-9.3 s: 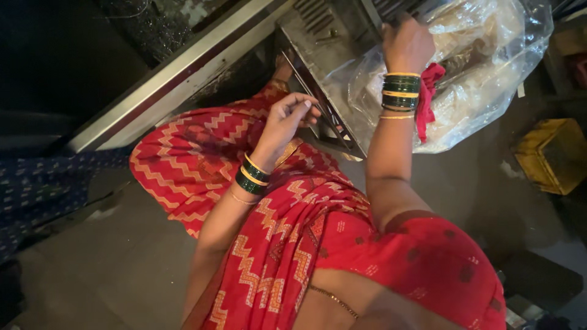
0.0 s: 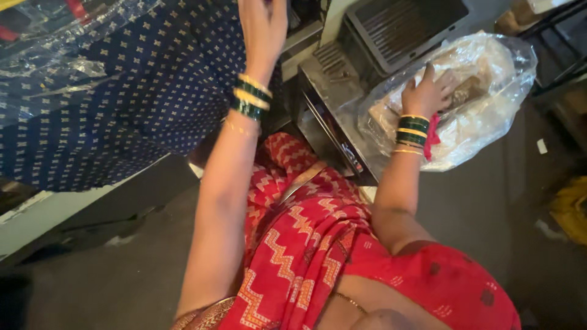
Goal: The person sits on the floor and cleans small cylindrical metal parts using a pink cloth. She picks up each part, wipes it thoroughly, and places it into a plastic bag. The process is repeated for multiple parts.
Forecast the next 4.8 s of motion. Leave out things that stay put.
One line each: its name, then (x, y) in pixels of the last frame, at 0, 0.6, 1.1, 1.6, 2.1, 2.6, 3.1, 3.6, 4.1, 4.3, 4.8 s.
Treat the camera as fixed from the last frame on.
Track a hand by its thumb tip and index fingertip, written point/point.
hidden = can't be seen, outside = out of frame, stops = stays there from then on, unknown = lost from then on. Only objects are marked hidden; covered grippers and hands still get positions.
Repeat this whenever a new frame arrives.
pink cloth: (432, 136) (423, 118) (361, 115) (283, 111) (280, 102) (262, 117) (269, 115) (278, 102) (236, 117) (227, 122) (221, 132)
left hand: (282, 4)/outside (316, 116)/(315, 102) (328, 129)/(318, 111) (280, 114)/(294, 103) (300, 116)/(280, 98) (245, 103)/(261, 106) (253, 109)/(266, 110) (292, 125)/(296, 109) (259, 129)/(255, 112) (241, 130)/(234, 117) (229, 127)/(229, 123)
right hand: (408, 77)/(431, 58) (446, 87)/(456, 74) unknown

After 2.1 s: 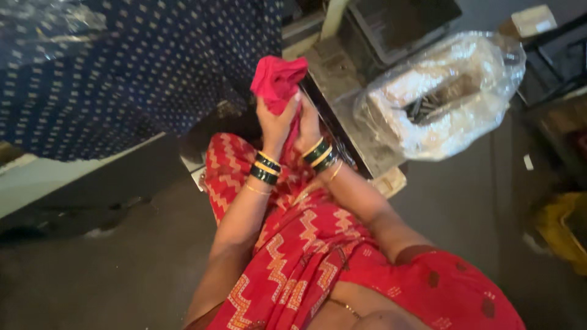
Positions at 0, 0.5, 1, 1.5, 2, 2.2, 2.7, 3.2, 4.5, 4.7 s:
pink cloth: (278, 81) (259, 100) (266, 98) (276, 82) (233, 95) (223, 96) (217, 106) (227, 110) (309, 86) (314, 85)
left hand: (297, 97)/(278, 79) (243, 85)/(259, 89) (251, 92)/(263, 95) (288, 110)/(293, 97) (255, 108)/(252, 93) (237, 106)/(231, 95) (226, 103)/(226, 100) (238, 109)/(234, 106) (305, 126)/(307, 110) (319, 128)/(315, 108)
right hand: (300, 91)/(283, 84) (259, 119)/(263, 126) (269, 119)/(284, 120) (285, 89)/(280, 66) (258, 120)/(255, 96) (255, 127)/(240, 104) (261, 126)/(240, 122) (263, 126)/(254, 115) (317, 70)/(314, 78) (326, 70)/(325, 73)

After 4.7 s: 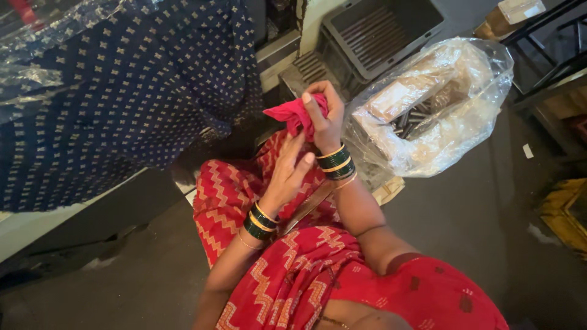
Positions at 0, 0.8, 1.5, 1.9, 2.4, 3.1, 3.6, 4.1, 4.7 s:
pink cloth: (298, 113) (252, 131) (414, 89) (407, 105) stops
small metal tube: (320, 87) (320, 87) (320, 87) (320, 87) (312, 87) (300, 88) (274, 113) (282, 114) (287, 125)
left hand: (308, 156)/(302, 133) (243, 140)/(249, 122) (318, 162)/(341, 167) (323, 164)/(337, 166) (319, 154)/(334, 158) (276, 136)/(277, 126) (271, 127)/(262, 117) (279, 126)/(266, 116) (283, 135)/(272, 128)
right hand: (309, 96)/(309, 98) (259, 150)/(261, 126) (410, 86)/(422, 83) (329, 81)/(334, 75) (323, 83)/(322, 88) (293, 92)/(296, 80) (279, 114)/(274, 104) (291, 117)/(282, 105) (294, 127)/(296, 107)

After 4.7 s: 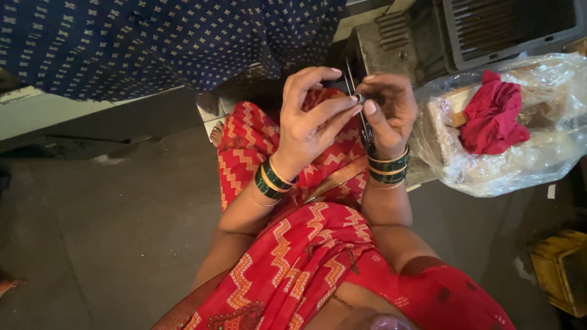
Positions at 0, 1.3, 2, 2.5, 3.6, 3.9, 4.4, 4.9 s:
small metal tube: (362, 98) (360, 85) (356, 75) hidden hidden hidden hidden hidden
left hand: (357, 109)/(352, 99) (336, 96)/(340, 82) (345, 88)/(335, 69) (307, 60)/(316, 66) (359, 106)/(345, 95) (360, 110)/(338, 104) (361, 109)/(343, 106) (357, 108)/(350, 102)
right hand: (367, 102)/(376, 79) (349, 94)/(359, 78) (356, 85)/(365, 66) (381, 39)/(381, 28) (356, 98)/(368, 89) (355, 101)/(370, 95) (352, 105)/(367, 92) (346, 102)/(358, 91)

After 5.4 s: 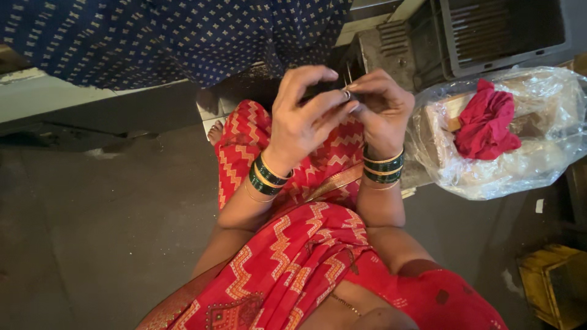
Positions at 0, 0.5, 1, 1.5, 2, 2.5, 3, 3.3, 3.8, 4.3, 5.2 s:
small metal tube: (353, 95) (352, 96) (352, 85) (346, 89) (331, 95) (321, 101) (343, 93) (386, 56) (396, 40) (366, 15) (354, 38)
left hand: (351, 105)/(341, 93) (348, 108)/(339, 95) (331, 91)/(325, 86) (333, 96)/(329, 88) (320, 95)/(318, 83) (319, 99)/(317, 91) (341, 110)/(330, 88) (342, 114)/(336, 91) (335, 117)/(336, 99) (324, 117)/(324, 100) (245, 291)/(251, 283)
right hand: (348, 102)/(356, 90) (360, 96)/(365, 89) (358, 93)/(369, 75) (362, 84)/(364, 82) (335, 100)/(330, 97) (322, 115)/(319, 106) (328, 88)/(333, 72) (356, 39)/(384, 33) (362, 26)/(403, 33) outside/(376, 4) (319, 23)/(363, 23)

